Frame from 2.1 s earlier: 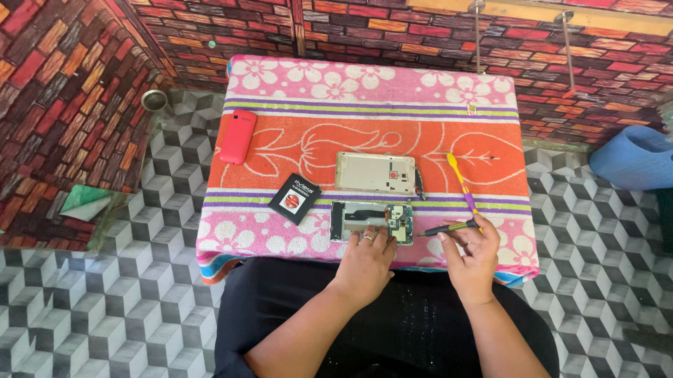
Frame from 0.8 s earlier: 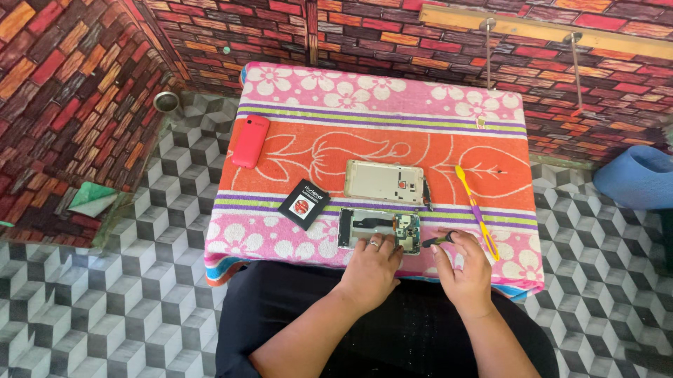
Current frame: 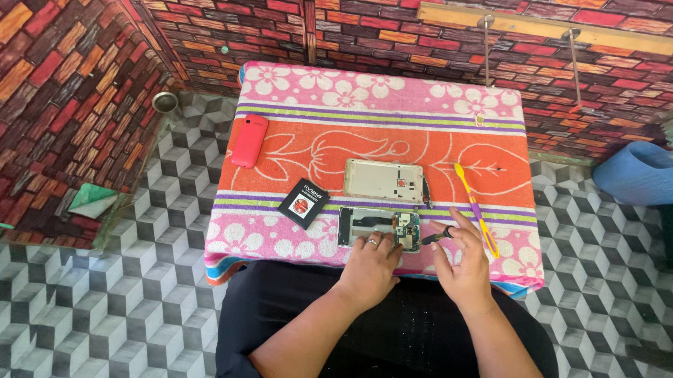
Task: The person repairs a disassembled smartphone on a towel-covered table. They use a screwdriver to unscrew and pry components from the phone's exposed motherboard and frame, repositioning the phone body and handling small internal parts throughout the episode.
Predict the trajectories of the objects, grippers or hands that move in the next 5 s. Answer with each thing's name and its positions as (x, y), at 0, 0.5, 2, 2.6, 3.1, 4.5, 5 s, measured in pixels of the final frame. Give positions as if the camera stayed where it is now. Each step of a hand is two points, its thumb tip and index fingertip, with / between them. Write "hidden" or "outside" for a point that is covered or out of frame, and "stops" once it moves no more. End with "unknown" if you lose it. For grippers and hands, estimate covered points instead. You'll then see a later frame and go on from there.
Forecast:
black and yellow-green precision screwdriver: (435, 237) (432, 238) (437, 236) (435, 239) (436, 238) (435, 221) (435, 222)
right hand: (432, 245)/(455, 232) (427, 246)/(449, 233) (432, 243)/(456, 228) (430, 245)/(451, 234) (432, 243)/(454, 229) (435, 225)/(469, 205) (436, 225)/(469, 205)

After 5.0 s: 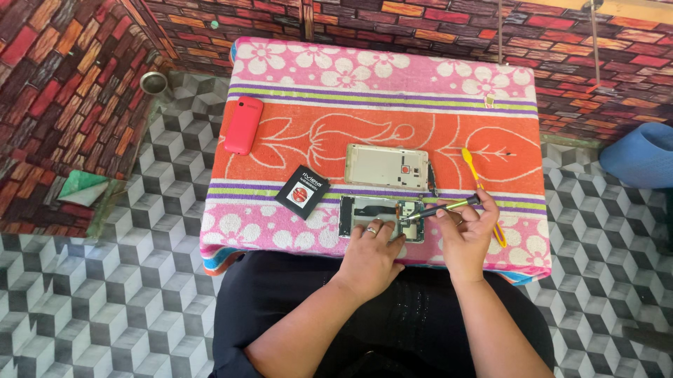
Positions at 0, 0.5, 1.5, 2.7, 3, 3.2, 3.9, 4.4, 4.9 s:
black and yellow-green precision screwdriver: (440, 209) (440, 208) (419, 216) stops
right hand: (440, 212)/(475, 192) (439, 212)/(473, 192) (419, 224)/(438, 208) (419, 219)/(442, 203) (415, 219)/(434, 204) (416, 219)/(436, 204) (414, 219)/(438, 200) (415, 218)/(439, 201) (413, 215)/(431, 199)

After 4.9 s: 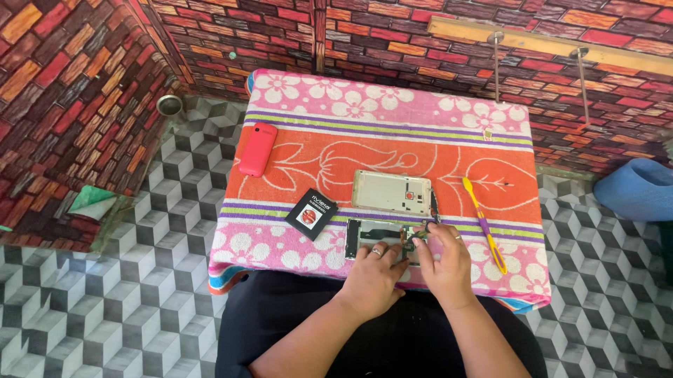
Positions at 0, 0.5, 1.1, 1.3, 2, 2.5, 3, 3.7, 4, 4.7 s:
black and yellow-green precision screwdriver: (420, 236) (423, 236) (433, 236) (428, 236) (420, 238) (417, 236) (425, 234) (458, 244) (454, 246) (452, 246)
right hand: (415, 240)/(433, 225) (421, 241)/(440, 228) (430, 244)/(452, 224) (425, 243)/(447, 225) (418, 243)/(434, 228) (412, 242)/(429, 225) (422, 240)/(444, 220) (454, 252)/(489, 229) stops

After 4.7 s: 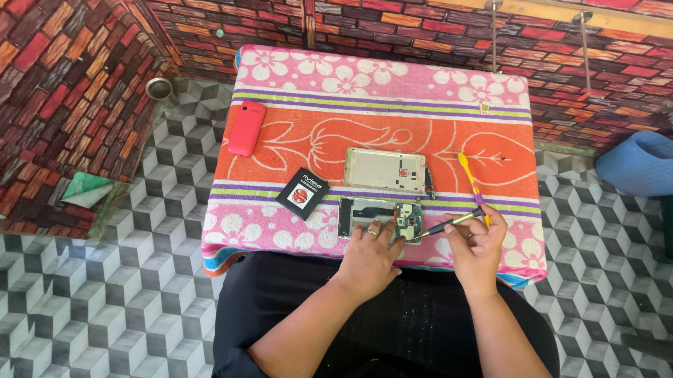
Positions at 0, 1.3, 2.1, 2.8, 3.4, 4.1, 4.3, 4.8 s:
black and yellow-green precision screwdriver: (448, 224) (448, 224) (476, 216) (488, 214) (442, 222) (435, 229) (424, 232) (428, 236)
right hand: (448, 229)/(480, 207) (446, 231)/(478, 208) (471, 221)/(509, 205) (479, 216)/(488, 210) (436, 225)/(444, 222) (422, 229)/(428, 224) (417, 233)/(425, 224) (418, 237)/(425, 230)

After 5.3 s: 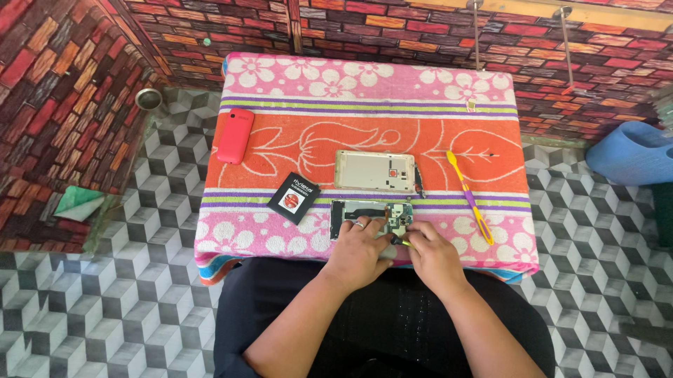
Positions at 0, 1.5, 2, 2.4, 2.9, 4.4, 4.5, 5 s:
black and yellow-green precision screwdriver: (406, 243) (447, 228) (428, 231) (427, 232) (428, 232) (435, 227) stops
left hand: (387, 265)/(390, 237) (390, 255)/(392, 245) (391, 261)/(398, 244) (391, 262)/(398, 246) (393, 262)/(400, 244) (394, 270)/(397, 248) (392, 277)/(397, 250) (395, 280)/(399, 252)
right hand: (410, 247)/(407, 239) (440, 234)/(458, 212) (423, 239)/(448, 221) (422, 239)/(445, 222) (423, 239)/(446, 221) (425, 232)/(453, 215) (431, 239)/(454, 224) (431, 237)/(459, 222)

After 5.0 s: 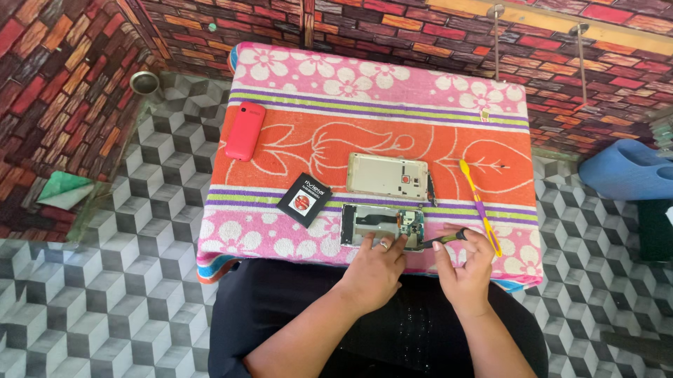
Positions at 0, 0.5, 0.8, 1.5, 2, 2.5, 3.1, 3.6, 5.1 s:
black and yellow-green precision screwdriver: (444, 239) (436, 244) (430, 247) (434, 247) (430, 249) (439, 249) (434, 248) (450, 243) (413, 260)
left hand: (396, 286)/(401, 258) (395, 284)/(397, 258) (389, 268)/(383, 257) (394, 269)/(399, 246) stops
right hand: (436, 245)/(466, 232) (426, 245)/(451, 237) (422, 249)/(447, 244) (427, 256)/(452, 242) (423, 253)/(446, 240) (436, 255)/(458, 241) (428, 253)/(448, 237) (439, 253)/(473, 234) (417, 262)/(416, 250)

